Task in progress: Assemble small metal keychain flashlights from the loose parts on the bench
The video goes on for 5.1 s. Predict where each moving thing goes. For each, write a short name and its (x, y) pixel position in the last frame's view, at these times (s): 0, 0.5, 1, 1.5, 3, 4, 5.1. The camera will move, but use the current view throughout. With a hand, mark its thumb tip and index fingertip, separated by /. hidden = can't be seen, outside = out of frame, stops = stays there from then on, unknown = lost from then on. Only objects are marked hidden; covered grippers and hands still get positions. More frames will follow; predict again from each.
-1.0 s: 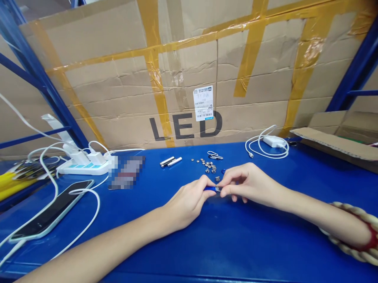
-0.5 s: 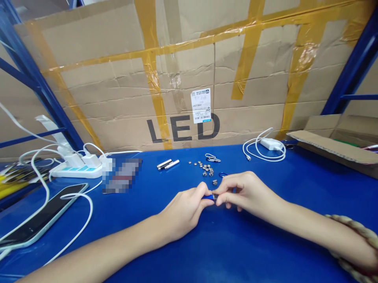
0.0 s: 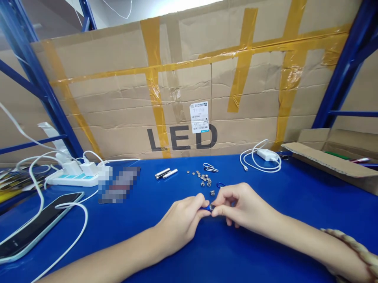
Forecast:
blue metal flashlight: (207, 208) (206, 207) (203, 202) (191, 183) (189, 188) (184, 186) (190, 193)
blue carabiner clip: (221, 186) (221, 186) (221, 186) (221, 186) (210, 192) (202, 226) (209, 206)
left hand: (205, 208)/(203, 216) (206, 206)/(204, 214) (205, 202)/(204, 206) (196, 183)/(198, 184) (207, 187)/(197, 195) (201, 186)/(191, 189) (203, 193)/(195, 197)
right hand: (206, 211)/(216, 213) (203, 209)/(219, 214) (205, 203)/(218, 211) (222, 174)/(222, 176) (208, 197)/(210, 200) (213, 228)/(211, 230) (209, 207)/(201, 195)

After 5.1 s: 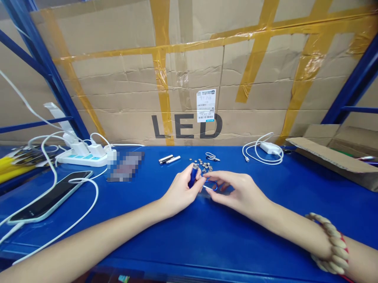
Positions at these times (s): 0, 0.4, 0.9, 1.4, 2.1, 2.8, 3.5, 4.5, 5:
blue metal flashlight: (193, 176) (193, 178) (189, 173) (190, 172) (195, 178) (195, 177) (203, 179) stops
blue carabiner clip: (211, 188) (208, 188) (209, 178) (207, 183) (212, 192) (213, 187) (213, 167) (210, 171) (209, 171)
left hand: (205, 177)/(197, 180) (209, 177)/(199, 181) (204, 170)/(198, 179) (208, 172)/(195, 175) (206, 178)/(198, 182) (208, 176)/(199, 181) (210, 180)/(208, 186) (210, 179)/(209, 187) (209, 176)/(205, 187)
right hand: (210, 189)/(203, 179) (209, 188)/(206, 189) (207, 182)/(206, 179) (209, 183)/(205, 182) (208, 193)/(210, 194) (209, 186)/(211, 194) (218, 173)/(209, 167) (213, 174)/(204, 171) (213, 176)/(204, 170)

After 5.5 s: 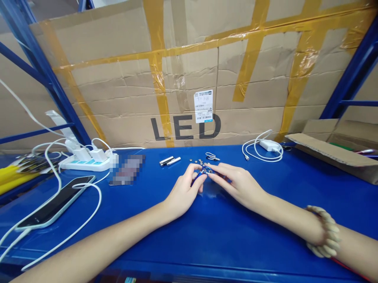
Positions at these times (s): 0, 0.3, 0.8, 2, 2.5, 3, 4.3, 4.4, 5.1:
blue metal flashlight: (196, 178) (192, 182) hidden (145, 174) stops
blue carabiner clip: (207, 171) (205, 182) (172, 175) (157, 169) stops
silver flashlight body: (174, 161) (174, 161) (174, 161) (192, 175) (197, 173) (195, 173) (195, 172) (194, 172) (190, 171)
left hand: (205, 175)/(206, 174) (199, 180)/(200, 179) (163, 171)/(165, 171) (193, 175)/(198, 175) (195, 175)/(203, 172) (196, 175)/(202, 174) (197, 176)/(200, 174) (197, 176)/(199, 174) (196, 175)/(195, 173)
right hand: (210, 174)/(203, 167) (210, 184)/(206, 184) (211, 187)/(206, 186) (213, 185)/(206, 170) (214, 181)/(205, 175) (207, 193)/(200, 172) (209, 191)/(198, 179) (208, 197)/(197, 189) (206, 203)/(199, 202)

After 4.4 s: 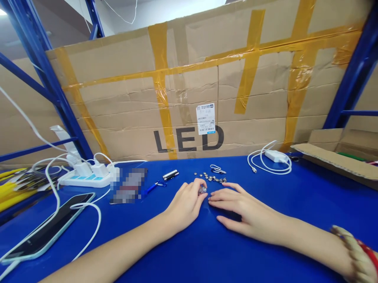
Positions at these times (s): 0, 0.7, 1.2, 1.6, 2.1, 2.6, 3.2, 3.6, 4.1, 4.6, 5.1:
silver flashlight body: (202, 189) (198, 188) (202, 198) stops
left hand: (204, 192)/(206, 190) (204, 191)/(202, 189) (208, 199)/(205, 202) (204, 196)/(202, 202) (201, 198)/(203, 204) (200, 199)/(203, 205) (199, 200)/(203, 205) (200, 199)/(204, 203) (202, 199)/(203, 203) (204, 198)/(204, 202) (206, 198)/(204, 202)
right hand: (219, 218)/(205, 208) (217, 226)/(208, 224) (216, 220)/(210, 218) (216, 216)/(211, 217) (215, 222)/(209, 218) (215, 223)/(210, 221) (215, 221)/(209, 219) (217, 214)/(212, 215) (216, 216)/(210, 216) (217, 218)/(210, 217) (217, 219)/(210, 217)

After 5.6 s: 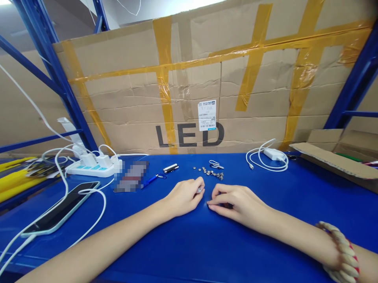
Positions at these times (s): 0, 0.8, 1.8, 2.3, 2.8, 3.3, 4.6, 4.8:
button cell battery: (209, 204) (209, 203) (210, 191) hidden hidden hidden hidden hidden
left hand: (203, 190)/(202, 193) (199, 186)/(197, 188) (211, 194)/(217, 184) (211, 195)/(216, 184) (209, 193)/(213, 180) (209, 190)/(209, 191) stops
right hand: (212, 207)/(207, 208) (212, 203)/(209, 204) (217, 192)/(211, 191) (216, 194)/(210, 193) (215, 194)/(208, 192) (215, 196)/(210, 174) (218, 190)/(213, 183) (219, 191)/(217, 191)

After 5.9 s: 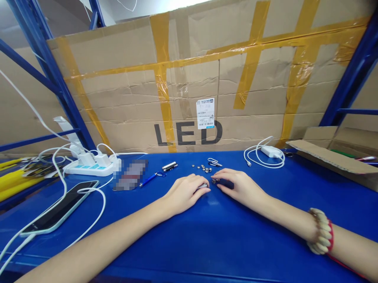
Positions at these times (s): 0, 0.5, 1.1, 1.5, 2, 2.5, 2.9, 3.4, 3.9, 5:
silver flashlight body: (203, 186) (200, 182) (201, 183) (202, 186) (205, 189) (205, 189) (204, 184) (199, 181) (200, 182) (189, 171)
button cell battery: (214, 182) (214, 181) (214, 181) (211, 183) (208, 189) hidden hidden hidden hidden hidden
left hand: (209, 188)/(209, 189) (206, 184)/(205, 185) (208, 188)/(206, 187) (209, 190)/(211, 188) (211, 192)/(215, 185) (209, 192)/(214, 187) (206, 186)/(210, 184) (203, 182)/(206, 180) (204, 183)/(207, 183) (195, 169)/(198, 174)
right hand: (220, 183)/(210, 180) (221, 182)/(214, 182) (220, 183)/(215, 183) (217, 182)/(213, 183) (215, 190)/(210, 189) (214, 193)/(209, 193) (213, 189)/(208, 186) (214, 189)/(210, 178) (212, 188)/(203, 183) (209, 193)/(202, 174)

